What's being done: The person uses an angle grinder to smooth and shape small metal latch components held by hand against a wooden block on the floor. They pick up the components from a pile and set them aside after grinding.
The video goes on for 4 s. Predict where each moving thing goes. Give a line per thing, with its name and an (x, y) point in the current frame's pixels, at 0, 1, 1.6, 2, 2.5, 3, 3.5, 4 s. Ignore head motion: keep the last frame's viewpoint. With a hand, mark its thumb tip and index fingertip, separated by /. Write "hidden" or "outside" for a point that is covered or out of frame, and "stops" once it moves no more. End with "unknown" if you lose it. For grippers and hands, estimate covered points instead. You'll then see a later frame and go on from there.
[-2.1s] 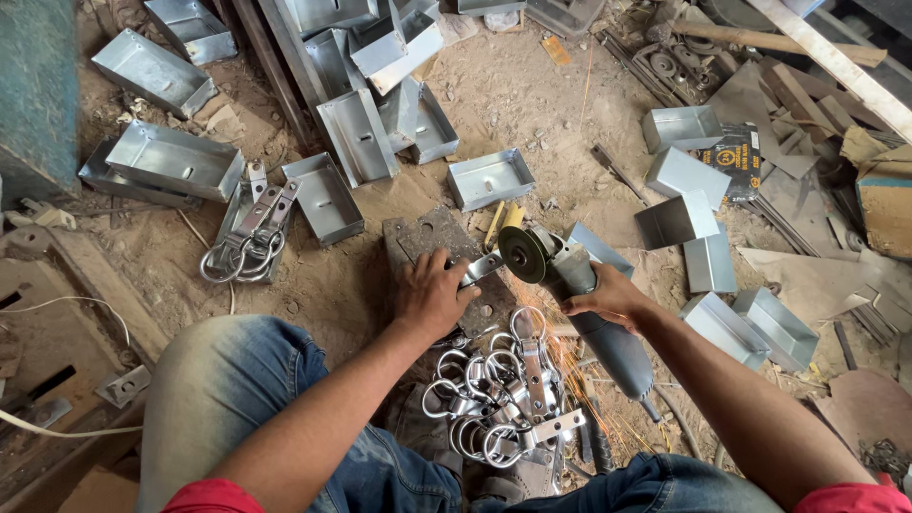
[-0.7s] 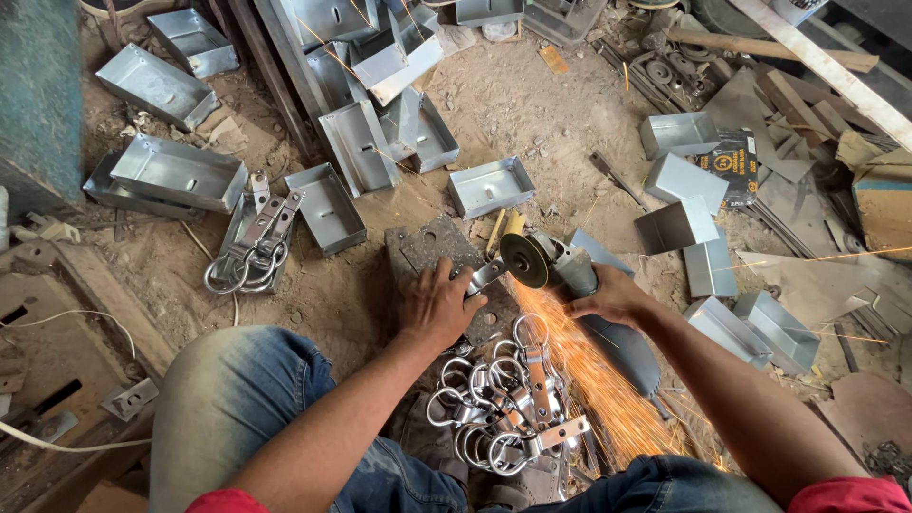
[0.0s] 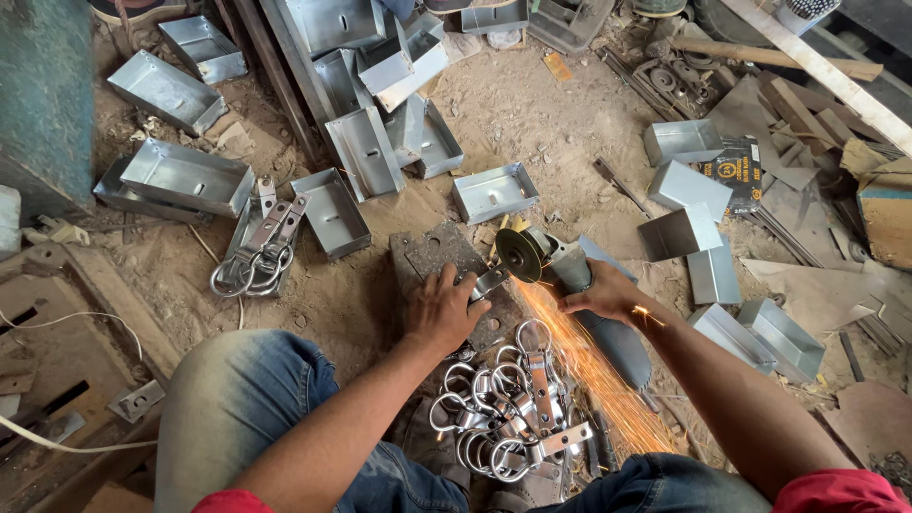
right hand: (561, 310)/(568, 277) (563, 304)/(571, 270) (566, 305)/(564, 268) (572, 317)/(579, 283) (570, 312)/(576, 279) (571, 314)/(579, 279) (577, 319)/(586, 286) (566, 308)/(574, 275)

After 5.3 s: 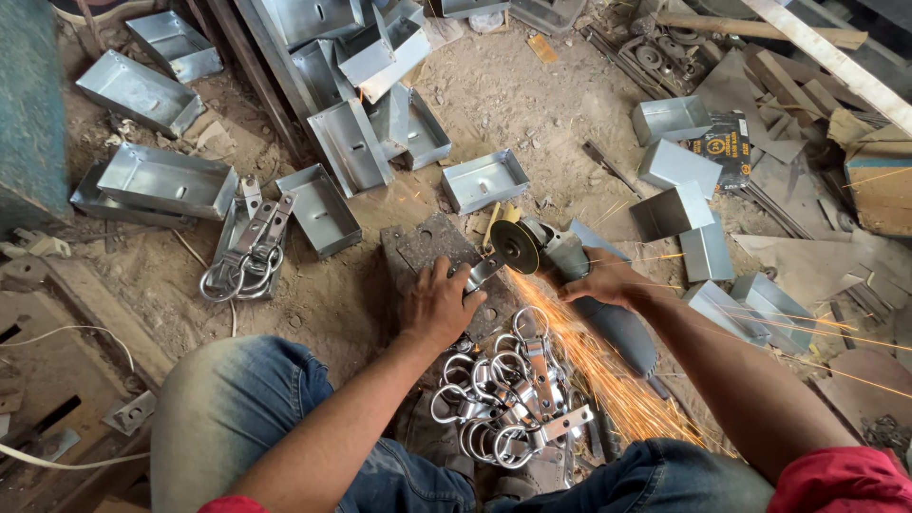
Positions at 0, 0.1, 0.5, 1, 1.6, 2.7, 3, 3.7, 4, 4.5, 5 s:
angle grinder: (580, 288) (582, 291) (587, 296) (576, 283) (586, 295) (610, 303) (601, 299) (589, 301) (589, 302) (591, 294) (595, 297)
left hand: (484, 298)/(465, 265) (484, 295)/(465, 264) (483, 297)/(466, 266) (485, 299)/(467, 266) (485, 297)/(468, 267) (469, 294)/(460, 271) (478, 298)/(465, 286) (476, 298)/(466, 297) (481, 300)/(468, 297) (462, 287)/(463, 284) (482, 320)/(468, 281)
right hand: (561, 299)/(572, 259) (564, 301)/(568, 268) (570, 305)/(577, 269) (558, 293)/(564, 262) (568, 303)/(572, 271) (594, 314)/(605, 284) (582, 312)/(585, 278) (571, 313)/(580, 278) (571, 312)/(575, 281) (576, 305)/(582, 275) (579, 309)/(583, 275)

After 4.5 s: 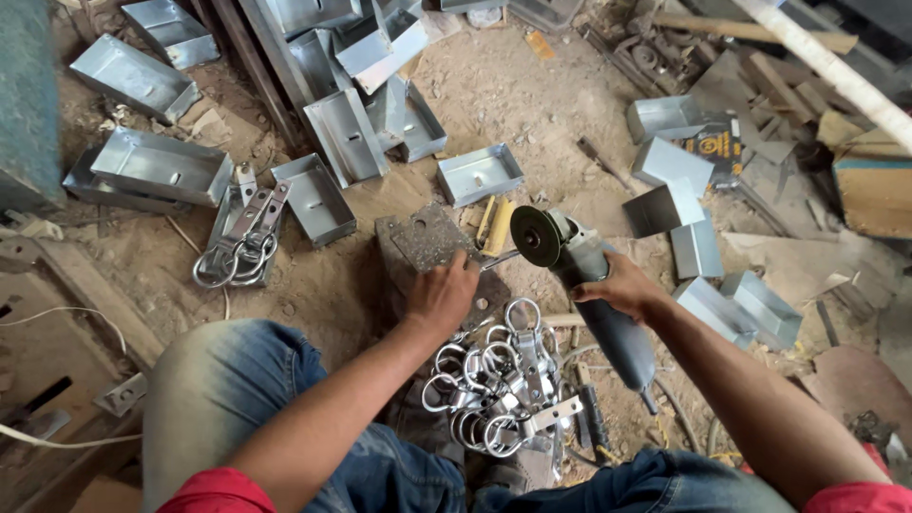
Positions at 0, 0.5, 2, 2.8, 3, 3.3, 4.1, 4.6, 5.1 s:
left hand: (464, 278)/(465, 275) (483, 311)/(470, 272) (482, 298)/(469, 263) (487, 301)/(472, 267) stops
right hand: (577, 298)/(584, 268) (580, 302)/(585, 269) (567, 303)/(577, 272) (570, 302)/(578, 265) (571, 302)/(587, 264) (574, 302)/(576, 270) (570, 302)/(576, 268) (566, 295)/(571, 260) (564, 293)/(566, 256)

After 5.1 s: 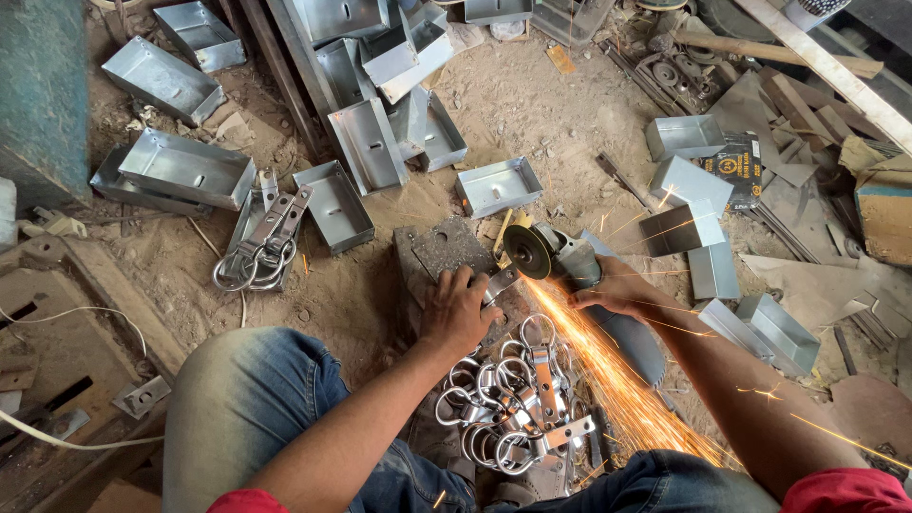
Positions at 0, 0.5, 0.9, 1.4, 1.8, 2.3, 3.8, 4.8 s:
angle grinder: (591, 295) (590, 293) (593, 296) (593, 299) (597, 301) (602, 309) (640, 323) (658, 322)
steel latch with ring: (490, 288) (488, 289) (489, 289) (490, 289) (489, 287) (490, 289) (452, 249) (253, 208)
left hand: (500, 314)/(484, 277) (499, 315)/(484, 280) (499, 314)/(484, 279) (499, 315)/(483, 280) (499, 315)/(484, 281) (499, 315)/(484, 279) (451, 280)/(430, 252) (509, 431)/(514, 401)
right hand: (573, 307)/(576, 270) (573, 304)/(573, 272) (578, 307)/(581, 275) (573, 309)/(575, 283) (579, 310)/(586, 276) (583, 319)/(585, 288) (620, 330)/(632, 299) (635, 329)/(652, 301)

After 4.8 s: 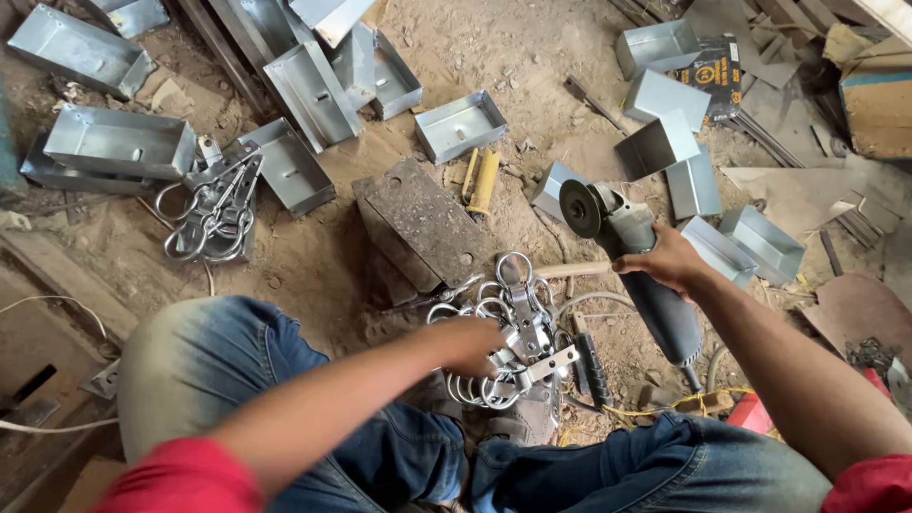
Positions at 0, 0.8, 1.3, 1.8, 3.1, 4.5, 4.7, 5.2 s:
angle grinder: (641, 262) (655, 264) (627, 255) (578, 247) stops
steel latch with ring: hidden (519, 325) (451, 218) (455, 228) (459, 229) stops
left hand: (493, 378)/(499, 350) (518, 335)/(500, 321) (432, 226)/(418, 221) (440, 262)/(440, 214) (465, 256)/(449, 220) (470, 256)/(453, 222) (470, 256)/(453, 228) (474, 258)/(454, 231)
right hand: (617, 271)/(636, 242) (631, 275)/(651, 246) (605, 264)/(624, 237) (561, 258)/(571, 227) (559, 259)/(566, 227) (561, 260)/(583, 216) (564, 261)/(573, 223) (564, 260)/(576, 224)

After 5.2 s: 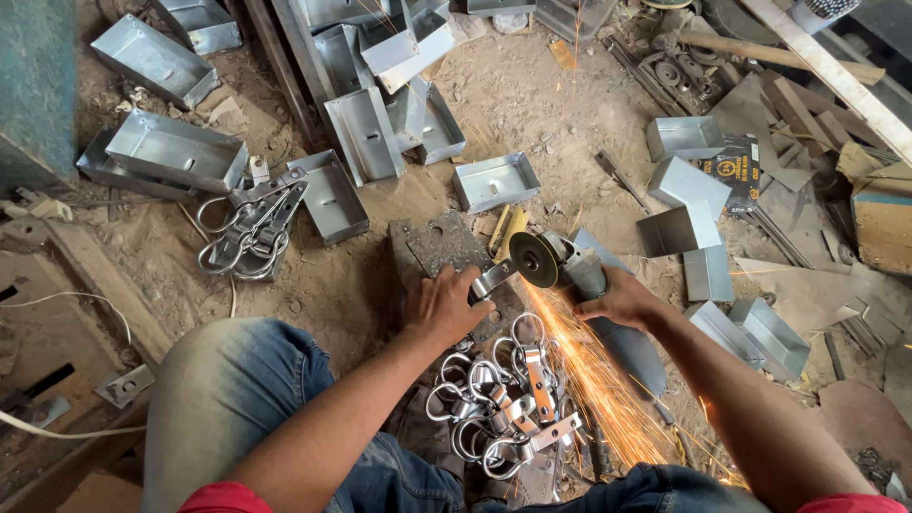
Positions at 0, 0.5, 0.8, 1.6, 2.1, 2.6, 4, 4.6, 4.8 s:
right hand: (577, 319)/(589, 283) (575, 313)/(585, 277) (583, 317)/(587, 282) (572, 305)/(579, 266) (573, 306)/(579, 271) (574, 307)/(582, 275) (582, 324)/(591, 287) (583, 323)/(590, 286) (582, 323)/(599, 281)

